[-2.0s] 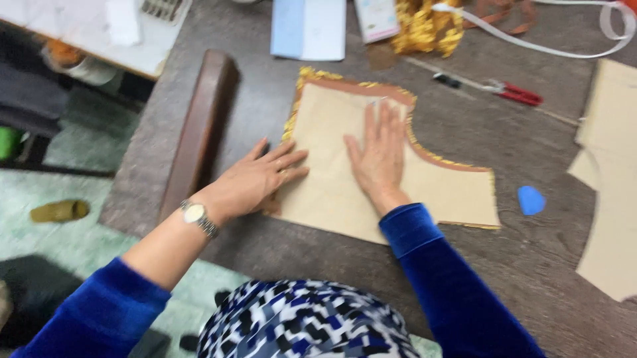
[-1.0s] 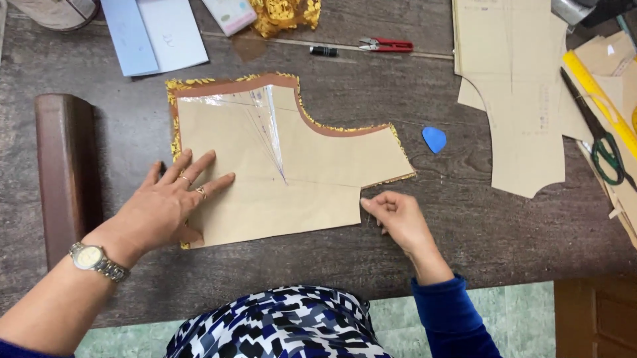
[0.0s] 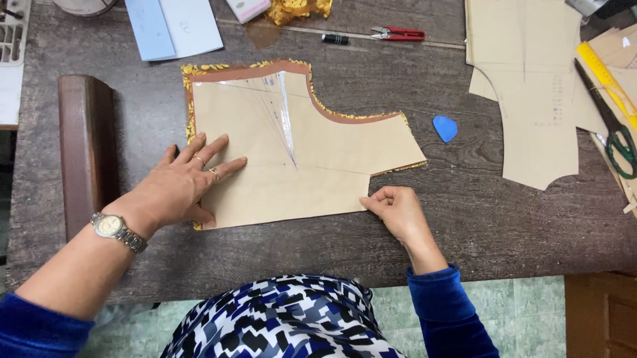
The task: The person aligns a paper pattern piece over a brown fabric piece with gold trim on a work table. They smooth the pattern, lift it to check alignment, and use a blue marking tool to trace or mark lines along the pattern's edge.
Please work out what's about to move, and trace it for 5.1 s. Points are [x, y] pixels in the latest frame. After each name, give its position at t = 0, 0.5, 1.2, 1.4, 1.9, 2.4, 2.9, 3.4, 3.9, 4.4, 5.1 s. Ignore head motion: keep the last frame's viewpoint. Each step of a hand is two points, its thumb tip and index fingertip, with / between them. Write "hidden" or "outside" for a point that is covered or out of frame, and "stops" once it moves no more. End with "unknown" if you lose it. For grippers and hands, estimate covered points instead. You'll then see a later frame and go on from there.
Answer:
left hand: [208, 226]/[241, 162] [208, 223]/[242, 162] [206, 225]/[244, 163] [207, 225]/[244, 163] [205, 223]/[240, 161] [211, 225]/[221, 159] [206, 214]/[194, 210] [210, 219]/[200, 222] [206, 217]/[201, 223] [205, 217]/[200, 222] [259, 130]/[242, 102]
right hand: [364, 204]/[370, 206] [364, 203]/[369, 203] [365, 202]/[372, 204] [367, 203]/[376, 203] [268, 131]/[269, 100] [252, 143]/[256, 102] [250, 144]/[254, 104] [250, 144]/[254, 103] [251, 143]/[255, 103] [251, 143]/[255, 104] [260, 141]/[251, 104]

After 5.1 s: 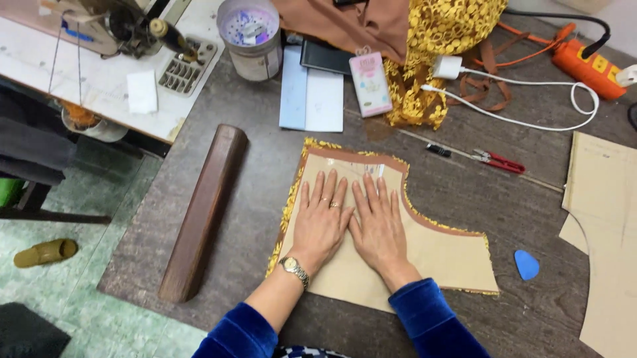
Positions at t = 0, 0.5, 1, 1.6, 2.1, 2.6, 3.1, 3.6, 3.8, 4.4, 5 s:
blue tailor's chalk: [527, 265] [527, 265] [527, 265] [527, 265] [527, 265] [527, 265] [527, 265] [525, 263] [482, 213] [408, 160] [388, 144]
left hand: [352, 209]/[345, 180] [348, 209]/[349, 178] [350, 210]/[351, 176] [350, 204]/[350, 176] [353, 204]/[361, 175] [368, 203]/[381, 174] [375, 205]/[388, 177] [380, 211]/[391, 181] [377, 211]/[390, 185] [374, 211]/[385, 187] [372, 207]/[385, 182]
right hand: [348, 217]/[352, 184] [350, 212]/[352, 182] [351, 211]/[354, 180] [358, 206]/[365, 174] [366, 205]/[367, 180] [379, 205]/[373, 190] [544, 257]/[547, 254] [521, 262]/[542, 267] [475, 217]/[487, 212] [410, 166]/[411, 159] [391, 150]/[388, 145]

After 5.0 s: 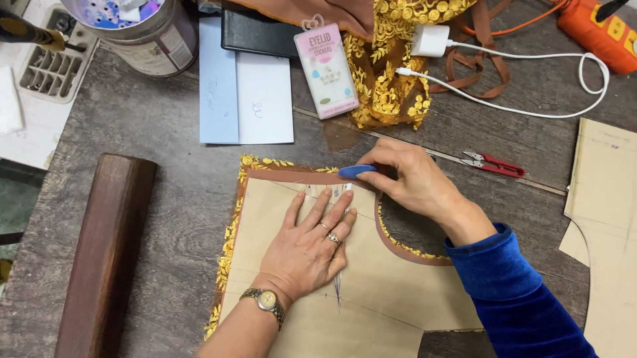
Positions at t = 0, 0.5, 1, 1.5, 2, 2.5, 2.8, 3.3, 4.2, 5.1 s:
blue tailor's chalk: [356, 171] [382, 163] [376, 175] [375, 181] [373, 183] [369, 182] [360, 176] [355, 175] [362, 166] [343, 171]
left hand: [341, 248]/[357, 212] [347, 248]/[340, 218] [348, 249]/[337, 222] [331, 251]/[335, 223] [336, 245]/[338, 218] [335, 246]/[340, 218] [340, 247]/[350, 208] [339, 247]/[350, 208] [341, 245]/[350, 207] [332, 242]/[332, 226]
right hand: [361, 174]/[357, 167] [378, 167]/[382, 167] [374, 176]/[381, 180] [372, 179]/[377, 184] [371, 180]/[375, 184] [367, 182]/[374, 187] [357, 176]/[367, 183] [354, 176]/[362, 183] [360, 164]/[370, 175] [342, 172]/[352, 177]

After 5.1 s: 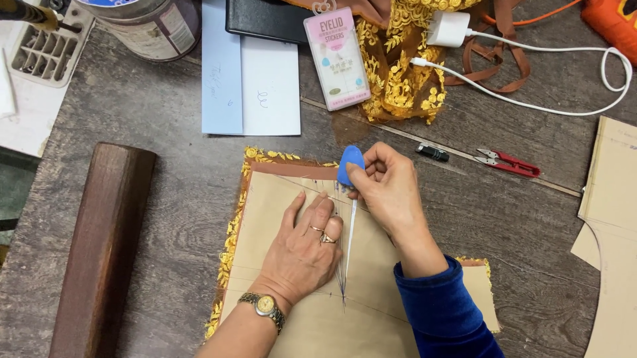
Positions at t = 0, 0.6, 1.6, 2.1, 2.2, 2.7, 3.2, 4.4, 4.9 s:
blue tailor's chalk: [350, 166] [350, 167] [347, 168] [351, 157] [352, 155] [348, 159] [343, 159] [343, 154] [325, 164]
left hand: [335, 239]/[336, 223] [319, 231]/[330, 227] [341, 234]/[343, 203] [342, 237]/[342, 203] [342, 238]/[342, 202] [341, 236]/[342, 202] [332, 237]/[333, 221] [321, 236]/[326, 224] [324, 230]/[327, 221]
right hand: [348, 166]/[359, 172] [347, 167]/[358, 174] [345, 169]/[356, 177] [348, 156]/[360, 165] [350, 154]/[360, 164] [346, 159]/[356, 165] [341, 157]/[353, 163] [341, 155]/[350, 157] [322, 164]/[334, 174]

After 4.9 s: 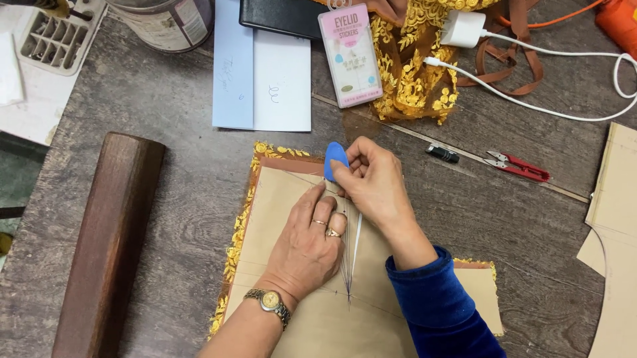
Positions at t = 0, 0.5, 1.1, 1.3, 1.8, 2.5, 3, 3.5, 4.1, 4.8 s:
blue tailor's chalk: [335, 162] [335, 162] [361, 142] [348, 160] [332, 171] [347, 172] [340, 173] [353, 172] [367, 170] [360, 173]
left hand: [333, 228]/[336, 220] [333, 230]/[336, 219] [337, 231]/[343, 207] [338, 232]/[348, 201] [339, 234]/[352, 197] [342, 235]/[353, 198] [341, 233]/[353, 197] [342, 233]/[353, 197] [342, 235]/[355, 197] [351, 236]/[364, 195]
right hand: [333, 161]/[345, 172] [335, 165]/[347, 171] [361, 151]/[362, 142] [353, 164]/[348, 155] [338, 173]/[332, 165] [352, 175]/[347, 171] [345, 176]/[341, 170] [359, 174]/[355, 168] [374, 171]/[369, 165] [365, 175]/[359, 171]

